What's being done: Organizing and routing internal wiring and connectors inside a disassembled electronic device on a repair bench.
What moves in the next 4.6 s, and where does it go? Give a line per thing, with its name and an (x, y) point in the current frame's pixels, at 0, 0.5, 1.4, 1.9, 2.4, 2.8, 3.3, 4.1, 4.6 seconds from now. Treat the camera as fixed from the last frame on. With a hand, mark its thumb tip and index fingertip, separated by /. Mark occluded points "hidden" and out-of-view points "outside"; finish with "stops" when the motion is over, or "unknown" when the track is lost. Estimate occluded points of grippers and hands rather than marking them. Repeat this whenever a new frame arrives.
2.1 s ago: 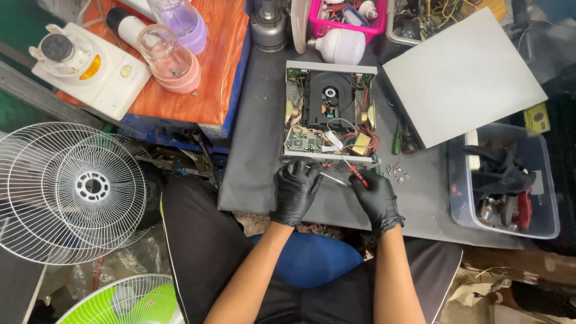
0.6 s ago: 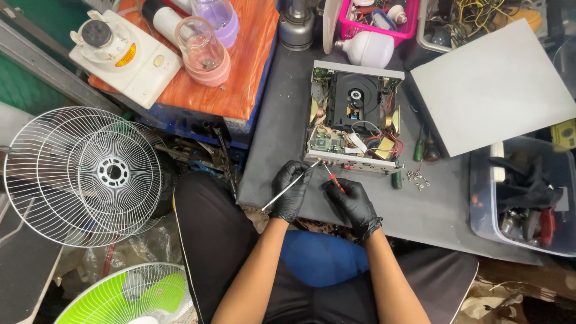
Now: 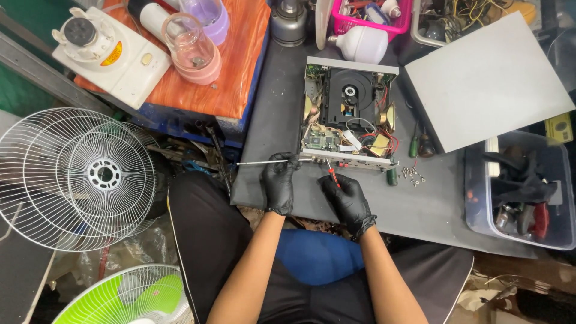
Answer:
red and black screwdriver: (335, 177) (335, 178) (369, 167) (362, 160) (362, 164) (349, 169) (332, 169) (315, 164) (323, 169)
thin silver antenna rod: (273, 162) (284, 159) (308, 178) (322, 189) (312, 178) (286, 170) (276, 167) (276, 172) (321, 202)
left hand: (298, 157)/(292, 154) (306, 156)/(300, 150) (317, 168)/(320, 140) (316, 169)/(320, 146) (317, 165)/(310, 157) (311, 160)/(303, 154) (291, 155)/(290, 151) (231, 152)/(245, 141) (307, 170)/(305, 160)
right hand: (320, 182)/(319, 184) (320, 183)/(319, 186) (354, 169)/(348, 172) (344, 157)/(342, 161) (348, 164)/(344, 172) (334, 167)/(331, 174) (314, 165)/(313, 172) (299, 161)/(298, 171) (311, 175)/(314, 175)

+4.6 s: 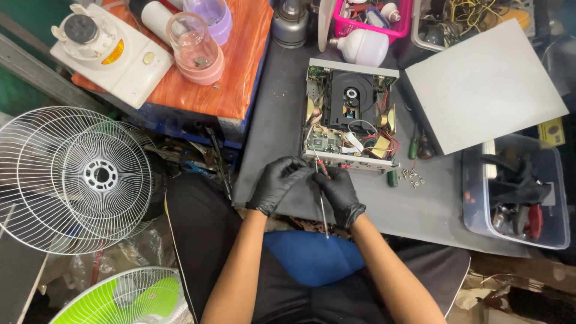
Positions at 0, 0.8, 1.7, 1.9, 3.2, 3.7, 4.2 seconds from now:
red and black screwdriver: (324, 170) (351, 174) (353, 176) (361, 172) (340, 176) (344, 170) (344, 159)
thin silver antenna rod: (322, 203) (356, 163) (356, 163) (357, 163) (358, 164) (337, 163) (336, 164)
left hand: (309, 172)/(307, 161) (327, 169)/(325, 167) (326, 167)/(325, 167) (328, 167)/(327, 167) (320, 169)/(318, 155) (313, 165)/(312, 163) (318, 164)/(315, 158)
right hand: (312, 176)/(315, 177) (353, 178)/(358, 170) (359, 182)/(360, 172) (362, 174)/(368, 168) (336, 181)/(335, 171) (340, 175)/(345, 163) (356, 160)/(358, 155)

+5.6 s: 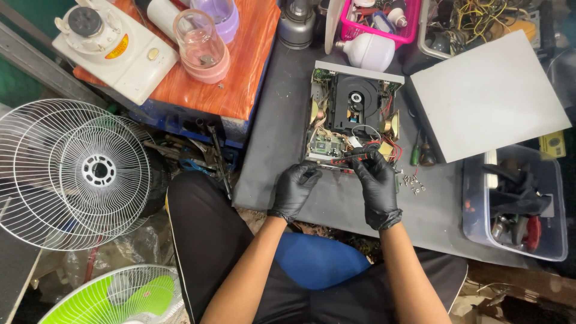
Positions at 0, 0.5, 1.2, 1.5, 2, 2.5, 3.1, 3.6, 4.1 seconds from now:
right hand: (352, 159)/(354, 154) (347, 158)/(351, 150) (334, 165)/(339, 154) (337, 160)/(337, 157) (329, 158)/(336, 158) (324, 161)/(328, 159) (328, 162)/(341, 162) (323, 163)/(336, 161) (328, 165)/(336, 161)

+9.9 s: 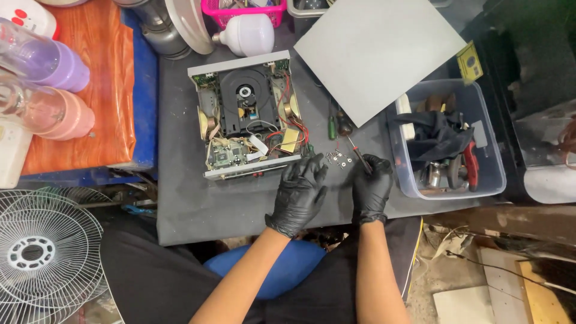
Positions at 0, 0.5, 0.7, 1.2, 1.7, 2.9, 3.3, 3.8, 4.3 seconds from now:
open silver disc player: (248, 115) (248, 115) (248, 115) (248, 115) (248, 115) (252, 116) (255, 117) (256, 120) (245, 137)
left hand: (326, 188)/(328, 166) (319, 173)/(320, 159) (317, 173)/(319, 160) (317, 174)/(320, 161) (290, 164)/(289, 141) (202, 115)/(195, 115) (207, 113)/(207, 107) (216, 118)/(214, 114) (204, 148)/(206, 146)
right hand: (363, 162)/(362, 162) (361, 163)/(362, 158) (361, 163)/(366, 156) (332, 161)/(334, 159) (319, 165)/(324, 148) (278, 170)/(327, 156) (269, 164)/(312, 159) (260, 156)/(312, 154) (262, 166)/(307, 149)

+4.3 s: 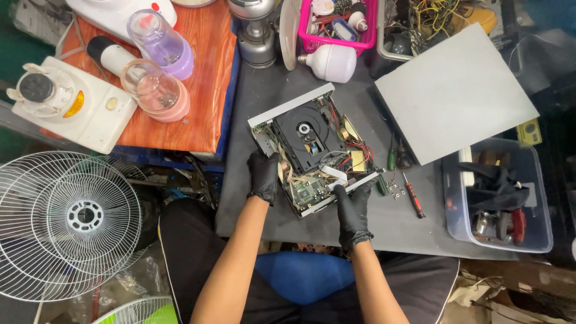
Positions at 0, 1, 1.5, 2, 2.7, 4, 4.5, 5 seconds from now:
open silver disc player: (313, 150) (307, 155) (309, 154) (314, 154) (313, 157) (310, 164) stops
left hand: (277, 153)/(276, 151) (255, 150)/(234, 140) (253, 157)/(253, 144) (272, 172)/(260, 161) (282, 152)/(259, 146) (313, 186)/(304, 157) (312, 195)/(308, 161) (331, 180)/(313, 157)
right hand: (334, 181)/(374, 173) (328, 193)/(354, 172) (340, 182)/(353, 160) (356, 166)/(360, 145) (366, 172)/(370, 156) (372, 180)/(377, 166) (375, 175)/(375, 166) (377, 172)/(378, 161)

